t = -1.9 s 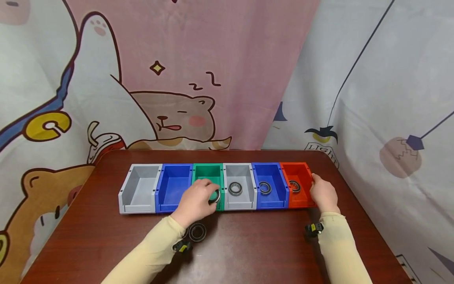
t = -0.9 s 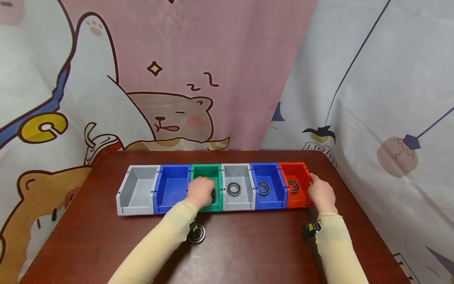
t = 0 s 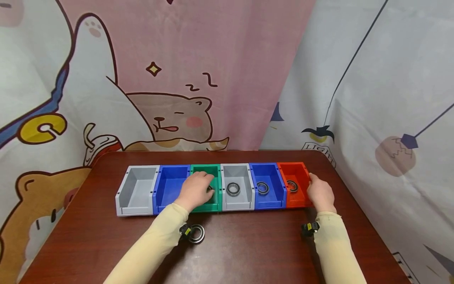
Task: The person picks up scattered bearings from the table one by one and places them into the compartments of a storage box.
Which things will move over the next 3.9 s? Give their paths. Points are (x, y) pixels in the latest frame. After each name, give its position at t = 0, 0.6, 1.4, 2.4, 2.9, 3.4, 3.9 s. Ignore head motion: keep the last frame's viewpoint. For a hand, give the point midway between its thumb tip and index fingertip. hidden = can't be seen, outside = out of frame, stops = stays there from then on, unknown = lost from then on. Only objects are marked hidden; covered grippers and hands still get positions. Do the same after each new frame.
steel ball bearing: hidden (178, 232) (178, 232) (180, 233) (180, 233) (175, 203) (174, 187)
left hand: (215, 186) (205, 191) (189, 224) (186, 237) (186, 233) (182, 203) (180, 186)

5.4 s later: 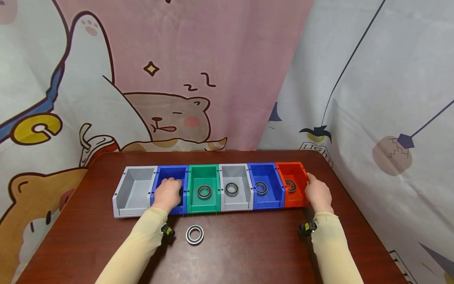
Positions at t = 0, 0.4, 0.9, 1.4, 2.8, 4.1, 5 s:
left hand: (179, 192) (179, 191) (183, 181) (186, 183) (206, 233) (202, 239) (203, 230)

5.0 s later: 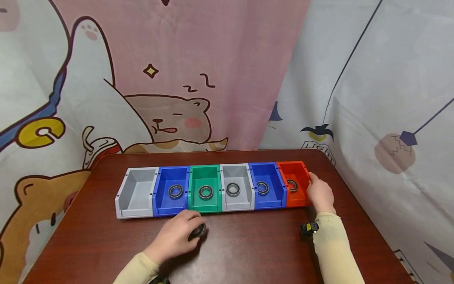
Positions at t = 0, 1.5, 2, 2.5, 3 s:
steel ball bearing: (197, 231) (143, 187) (144, 190) stops
left hand: (204, 230) (146, 187) (147, 191) (147, 195) (148, 195)

